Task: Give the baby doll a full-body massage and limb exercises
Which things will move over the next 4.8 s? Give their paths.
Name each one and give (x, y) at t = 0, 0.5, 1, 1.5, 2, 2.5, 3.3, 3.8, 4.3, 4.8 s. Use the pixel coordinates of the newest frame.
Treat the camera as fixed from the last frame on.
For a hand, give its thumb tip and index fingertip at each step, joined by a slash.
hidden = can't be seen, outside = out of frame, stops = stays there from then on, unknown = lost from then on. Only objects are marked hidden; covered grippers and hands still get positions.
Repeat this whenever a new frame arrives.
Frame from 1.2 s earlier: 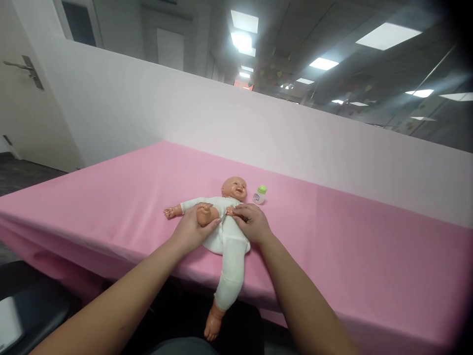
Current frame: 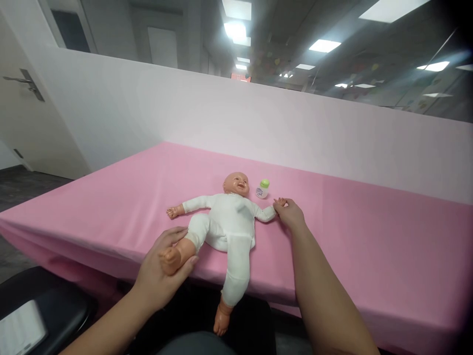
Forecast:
left hand: (193, 255)/(187, 233) (222, 212)/(215, 204) (203, 234)/(197, 220) (184, 266)/(177, 249) (214, 224)/(205, 211) (213, 225)/(205, 212) (182, 262)/(175, 243) (214, 222)/(206, 209) (204, 232)/(197, 217) (177, 263)/(171, 246)
right hand: (275, 203)/(279, 202) (240, 209)/(237, 206) (262, 198)/(272, 187) (276, 204)/(288, 198) (248, 205)/(251, 193) (250, 207)/(247, 195) (275, 203)/(288, 193) (246, 209)/(239, 203) (265, 197)/(270, 187) (277, 204)/(287, 196)

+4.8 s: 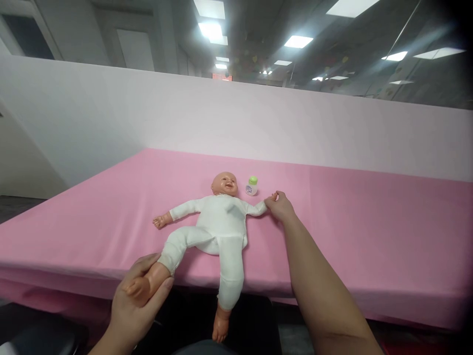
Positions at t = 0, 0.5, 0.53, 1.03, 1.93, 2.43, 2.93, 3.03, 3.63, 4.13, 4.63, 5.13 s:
left hand: (168, 276)/(160, 259) (207, 222)/(199, 212) (209, 220)/(201, 212) (202, 236)/(193, 224) (203, 232)/(195, 218) (204, 223)/(198, 215) (172, 279)/(162, 262) (172, 286)/(163, 270) (201, 234)/(192, 219) (208, 221)/(201, 215) (183, 270)/(174, 255) (184, 262)/(176, 245)
right hand: (267, 200)/(276, 191) (233, 214)/(231, 206) (233, 215)/(230, 206) (257, 193)/(260, 187) (240, 202)/(240, 192) (237, 207)/(233, 198) (264, 193)/(273, 190) (264, 196)/(272, 193) (237, 207)/(235, 195) (239, 205)/(237, 196) unknown

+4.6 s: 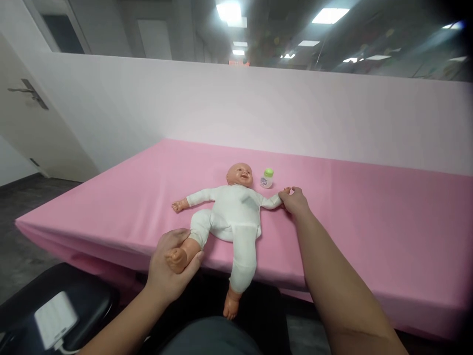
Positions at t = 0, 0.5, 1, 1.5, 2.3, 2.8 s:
left hand: (198, 250)/(190, 236) (199, 243)/(191, 227) (227, 206)/(221, 197) (212, 223)/(204, 210) (212, 225)/(204, 210) (225, 212)/(219, 202)

